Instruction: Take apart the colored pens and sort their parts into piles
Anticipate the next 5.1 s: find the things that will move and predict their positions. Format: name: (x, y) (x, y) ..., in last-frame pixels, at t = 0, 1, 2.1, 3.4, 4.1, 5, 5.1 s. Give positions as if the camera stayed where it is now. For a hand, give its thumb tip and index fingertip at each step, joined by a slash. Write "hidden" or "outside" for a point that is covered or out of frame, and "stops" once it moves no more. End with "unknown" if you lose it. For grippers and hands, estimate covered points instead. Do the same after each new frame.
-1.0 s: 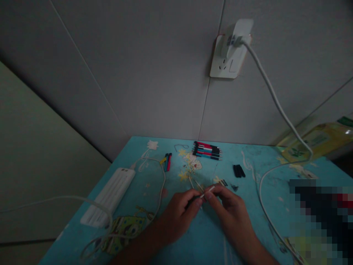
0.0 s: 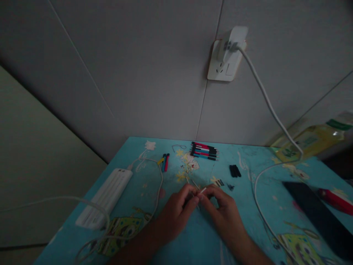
white ink refill: (202, 191) (192, 185) hidden (217, 203) (219, 200) (200, 199) (201, 201)
left hand: (198, 197)/(199, 202) (190, 192)/(190, 201) unknown
right hand: (201, 195)/(200, 203) (218, 188)/(217, 191) (234, 177)/(232, 175) (225, 205)/(219, 204) (227, 201)/(222, 204) (206, 199)/(201, 203) (206, 200)/(201, 205)

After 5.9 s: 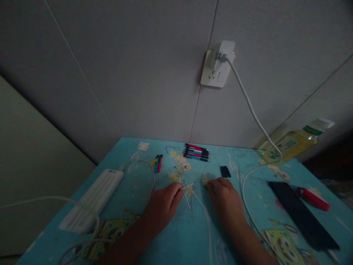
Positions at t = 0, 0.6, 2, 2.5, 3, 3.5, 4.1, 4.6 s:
black pen grip section: (223, 172) (223, 172) (223, 172) (225, 171) (216, 169) (206, 180) (203, 182) (191, 191)
left hand: (183, 191)/(184, 194) (182, 193)/(187, 190) (180, 194)/(191, 181) (182, 194)/(187, 190) (182, 192)/(183, 193) (182, 191)/(181, 195) (182, 191)/(181, 194) (185, 197)/(187, 191)
right hand: (209, 185)/(208, 186) (205, 185)/(201, 184) (226, 176)/(225, 176) (226, 176)/(228, 176) (220, 174)/(218, 173) (211, 180)/(207, 177) (210, 181)/(208, 178) (199, 191)/(194, 186)

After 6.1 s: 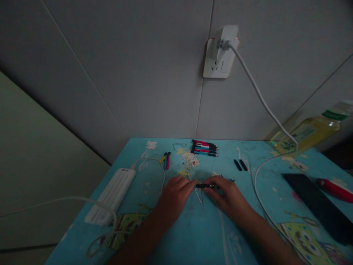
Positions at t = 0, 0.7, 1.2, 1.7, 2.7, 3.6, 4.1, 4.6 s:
right hand: (207, 189)/(206, 188) (208, 186)/(210, 197) (207, 191)/(205, 193) (232, 179)/(231, 176) (215, 183)/(211, 182) (209, 188)/(208, 188) (211, 187)/(208, 189) (209, 188)/(212, 203)

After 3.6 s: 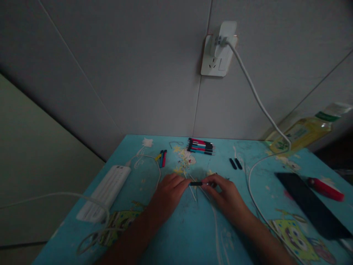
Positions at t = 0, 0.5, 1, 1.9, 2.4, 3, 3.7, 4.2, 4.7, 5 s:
blue click pen: hidden hidden hidden (179, 175) (184, 190) (189, 196) stops
black pen grip section: (196, 184) (196, 182) (197, 186) (192, 184) (188, 206) (190, 213) (191, 214) (191, 218) (192, 214) (192, 213)
small pen tip cone: (205, 184) (204, 182) hidden hidden (191, 216) (192, 224) (192, 224) (192, 230) (194, 224) (194, 224)
left hand: (188, 187)/(192, 181) (188, 185)/(191, 180) (188, 187)/(193, 181) (177, 170)/(181, 167) (187, 179)/(185, 161) (194, 189)/(192, 165) (197, 196)/(196, 170) (198, 199)/(197, 172) (195, 196)/(193, 171) (195, 194)/(192, 170)
right hand: (204, 186)/(203, 186) (205, 185)/(203, 187) (204, 186)/(207, 201) (198, 192)/(195, 198) (200, 193)/(194, 192) (200, 195)/(193, 189) (203, 192)/(196, 185) (202, 192)/(195, 187) (201, 193)/(195, 192) (201, 193)/(194, 190)

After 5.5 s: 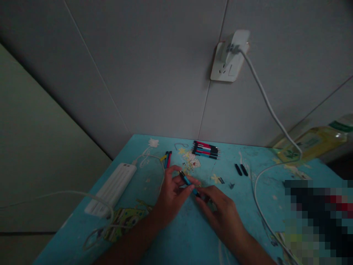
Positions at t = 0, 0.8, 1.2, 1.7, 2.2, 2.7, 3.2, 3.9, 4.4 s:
blue click pen: (191, 185) (202, 154) (201, 157) (205, 157) stops
black pen grip section: (202, 197) hidden hidden (214, 160) stops
red pen barrel: (169, 160) (169, 160) (169, 160) (169, 160) (175, 161) (176, 167) (184, 170) (176, 167) (187, 173)
small white pen part: hidden hidden hidden hidden hidden hidden (197, 165) (203, 183) hidden
left hand: (192, 185)/(181, 171) (179, 174)/(183, 171) (168, 171)/(175, 166) (167, 173)/(175, 167) (175, 172)/(178, 168) (177, 176)/(176, 175) (179, 172)/(184, 170) (177, 174)/(179, 167) (170, 169)/(169, 166)
right hand: (200, 200)/(196, 192) (213, 160)/(210, 159) (214, 162)/(211, 159) (209, 194)/(205, 192) (209, 193)/(204, 192) (196, 164)/(193, 163) (199, 165)/(198, 165) (209, 187)/(205, 186) (206, 192)/(202, 191)

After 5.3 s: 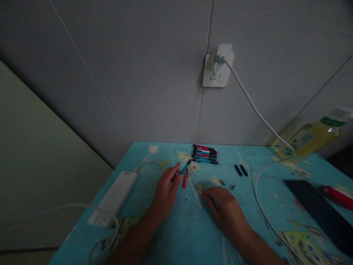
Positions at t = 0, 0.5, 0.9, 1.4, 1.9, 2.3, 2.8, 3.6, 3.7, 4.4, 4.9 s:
red pen barrel: (185, 180) (185, 180) (185, 180) (185, 180) (185, 180) (185, 180) (186, 176) (198, 191) (201, 202) (189, 178) (193, 179)
blue pen barrel: (185, 168) (189, 174) (176, 168) (184, 175) (182, 174) (175, 173) (178, 172) (186, 177) (186, 182) (182, 176) (184, 180)
left hand: (179, 176)/(181, 164) (188, 182)/(191, 178) (180, 173)/(169, 157) (188, 179)/(179, 164) (185, 176)/(177, 166) (179, 177)/(178, 164) (187, 180)/(185, 181) (191, 189)/(194, 185) (191, 193)/(196, 189) (188, 184)/(190, 182) (191, 187)/(192, 187)
right hand: (206, 196)/(202, 195) (206, 197)/(202, 196) (208, 194)/(202, 189) (209, 193)/(207, 189) (210, 192)/(209, 189) (208, 195)/(203, 194) (208, 196)/(203, 194) (209, 195)/(201, 190) (209, 196)/(201, 191) (226, 162)/(223, 162) (213, 178)/(211, 176)

